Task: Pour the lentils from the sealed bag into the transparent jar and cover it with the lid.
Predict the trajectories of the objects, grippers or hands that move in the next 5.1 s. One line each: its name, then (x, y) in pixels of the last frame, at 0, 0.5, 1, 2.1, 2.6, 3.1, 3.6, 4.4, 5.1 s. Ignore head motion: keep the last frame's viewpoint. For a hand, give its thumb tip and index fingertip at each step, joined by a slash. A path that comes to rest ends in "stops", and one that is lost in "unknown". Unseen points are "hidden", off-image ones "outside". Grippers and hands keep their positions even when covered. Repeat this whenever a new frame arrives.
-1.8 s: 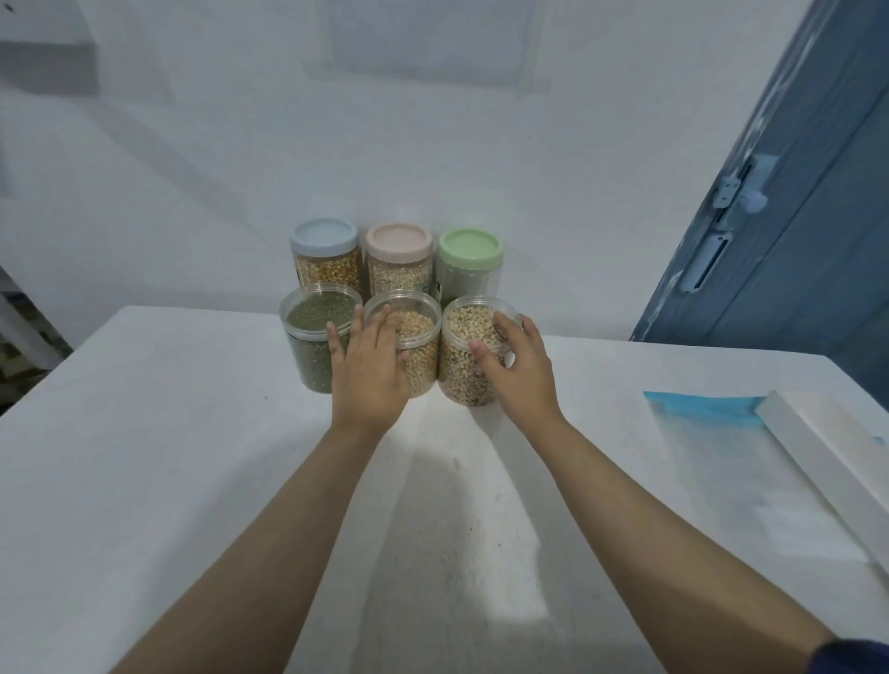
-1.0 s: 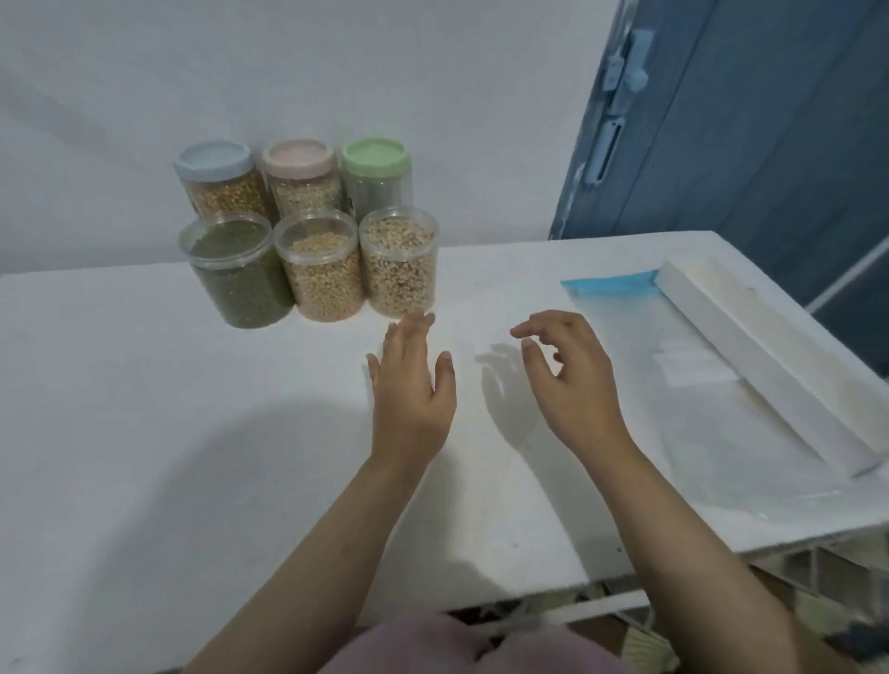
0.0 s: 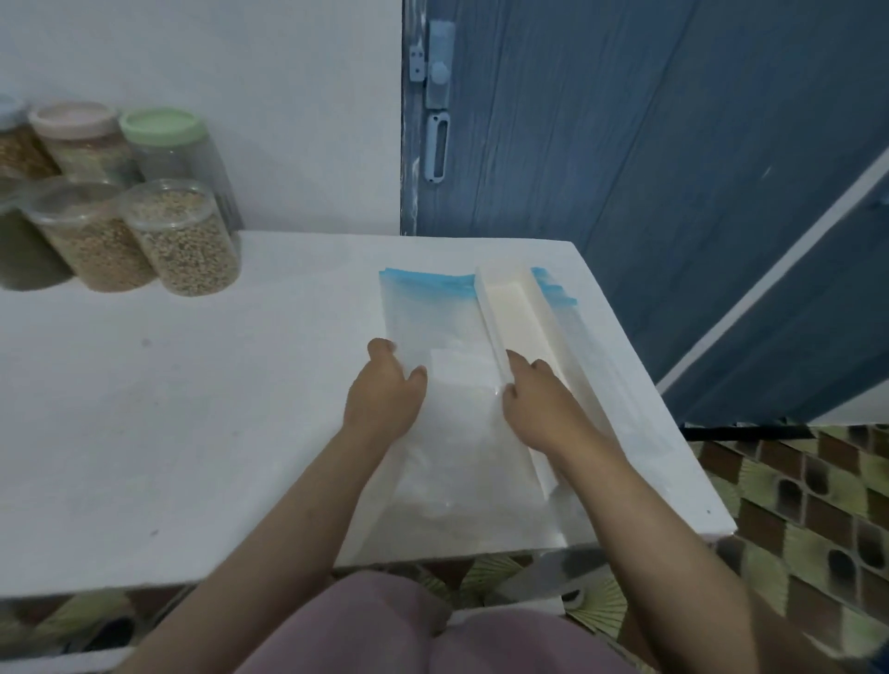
clear zip bags with blue seals: (465, 403) (425, 402) (346, 396) (328, 403) (329, 401) (326, 386) (324, 360) (330, 335) (328, 341)
long white tray: (539, 359) (564, 347) (535, 356) (520, 358) stops
left hand: (416, 364)/(388, 348) (338, 367)/(322, 333) (243, 362)/(229, 332) (216, 413)/(208, 386) (218, 418)/(230, 408) (181, 449)/(220, 391) (224, 399)/(228, 374) (230, 310)/(204, 296) (255, 320)/(234, 279)
right hand: (513, 383)/(505, 356) (535, 370)/(530, 330) (488, 358)/(499, 315) (419, 415)/(431, 364) (407, 414)/(429, 356) (427, 378)/(417, 351) (440, 357)/(426, 356) (433, 323)/(444, 328) (392, 303)/(405, 271)

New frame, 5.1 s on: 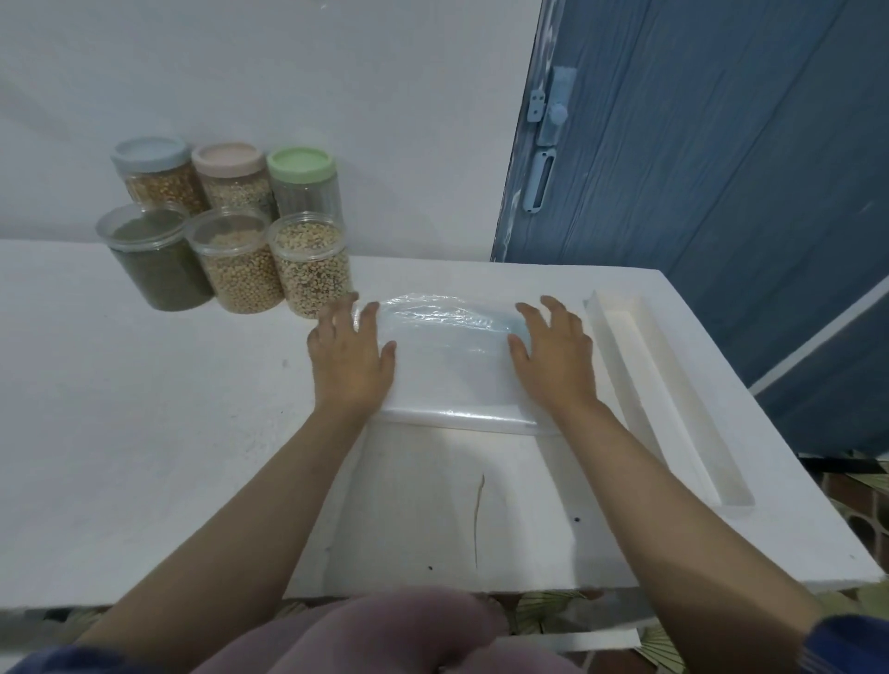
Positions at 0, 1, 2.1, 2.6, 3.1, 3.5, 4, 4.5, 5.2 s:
clear zip bags with blue seals: (451, 367) (443, 373) (446, 360) (452, 350) (448, 359) (440, 362) (452, 396) (464, 411) (517, 397)
left hand: (387, 345)/(368, 307) (427, 360)/(397, 321) (369, 397)/(383, 366) (369, 335)/(348, 336) (368, 326)/(350, 319) (385, 316)/(350, 335) (389, 343)/(362, 365) (389, 349)/(366, 363) (399, 360)/(383, 319)
right hand: (516, 333)/(525, 301) (472, 351)/(479, 319) (503, 404)/(502, 395) (544, 338)/(557, 326) (542, 334)/(529, 335) (485, 339)/(493, 335) (451, 381)/(486, 384) (450, 396)/(485, 396) (508, 363)/(532, 385)

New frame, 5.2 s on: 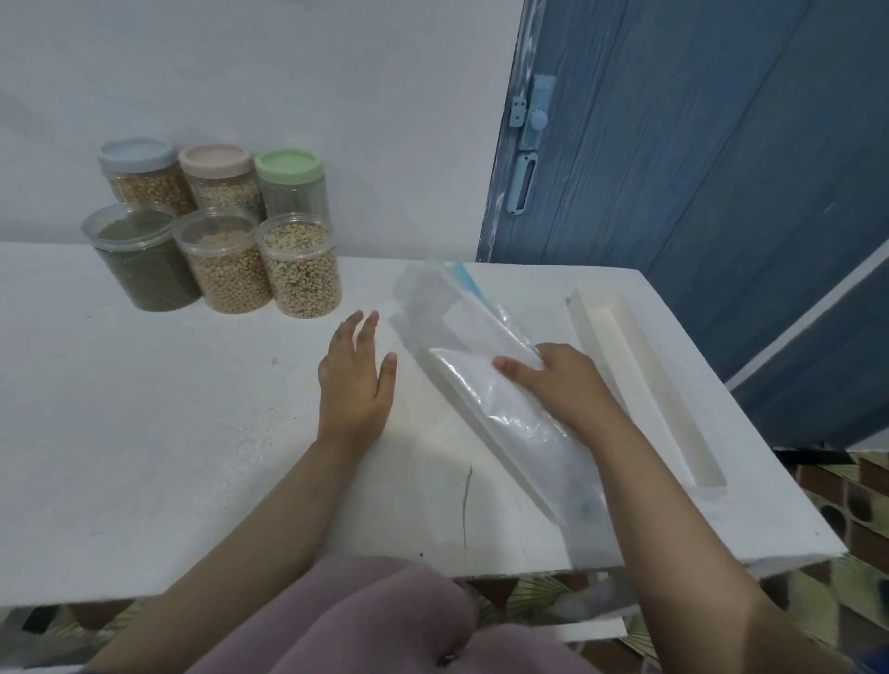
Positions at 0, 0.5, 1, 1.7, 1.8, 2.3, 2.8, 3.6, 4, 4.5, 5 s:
clear zip bags with blue seals: (503, 389) (678, 370) (745, 372) (673, 292) (658, 292) (560, 354) (546, 377) (537, 403) (530, 404) stops
long white tray: (643, 386) (643, 386) (664, 403) (568, 381) (569, 385) (584, 411) (584, 411) (566, 434) (559, 437) stops
left hand: (388, 355)/(372, 317) (562, 363)/(566, 339) (592, 375)/(608, 376) (537, 400)/(528, 397) (539, 403)/(527, 401) (467, 340)/(415, 302) (473, 342)/(464, 318) (455, 360)/(447, 381) (445, 369)/(443, 372) (446, 369)/(446, 397) (445, 375)/(442, 391)
right hand: (494, 356)/(518, 378) (707, 341)/(700, 371) (767, 348)/(750, 373) (705, 317)/(707, 331) (689, 317)/(694, 331) (592, 331)/(579, 326) (567, 357)/(557, 358) (594, 369)/(581, 375) (596, 363)/(583, 380) (593, 387)/(574, 388) (619, 387)/(576, 388)

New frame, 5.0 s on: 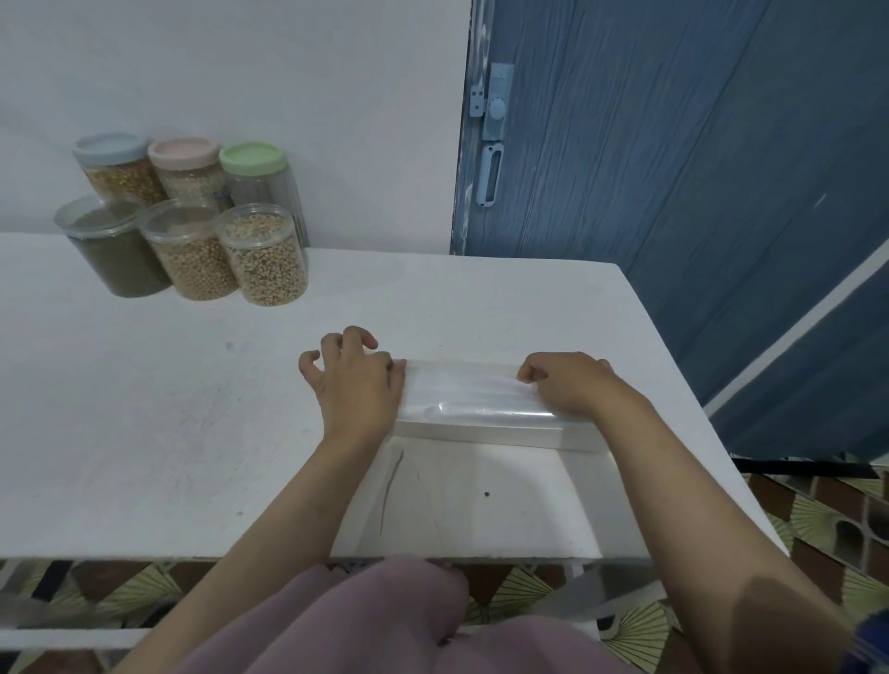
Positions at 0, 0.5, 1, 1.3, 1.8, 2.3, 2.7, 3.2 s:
clear zip bags with blue seals: (469, 395) (485, 394) (491, 392) (482, 389) (480, 390) (451, 353) (444, 294) (431, 263)
long white tray: (469, 427) (484, 423) (494, 419) (486, 417) (484, 416) (460, 374) (444, 300) (423, 266)
left hand: (386, 362)/(385, 378) (449, 379)/(440, 379) (474, 384)/(458, 376) (467, 382)/(451, 375) (465, 384)/(456, 386) (431, 337)/(417, 338) (419, 306)/(411, 287) (406, 274)/(391, 248)
right hand: (560, 378)/(520, 379) (581, 364)/(570, 371) (582, 370)/(596, 356) (599, 373)/(586, 360) (584, 383)/(574, 374) (520, 331)/(524, 344) (503, 278)/(502, 286) (486, 247)/(485, 257)

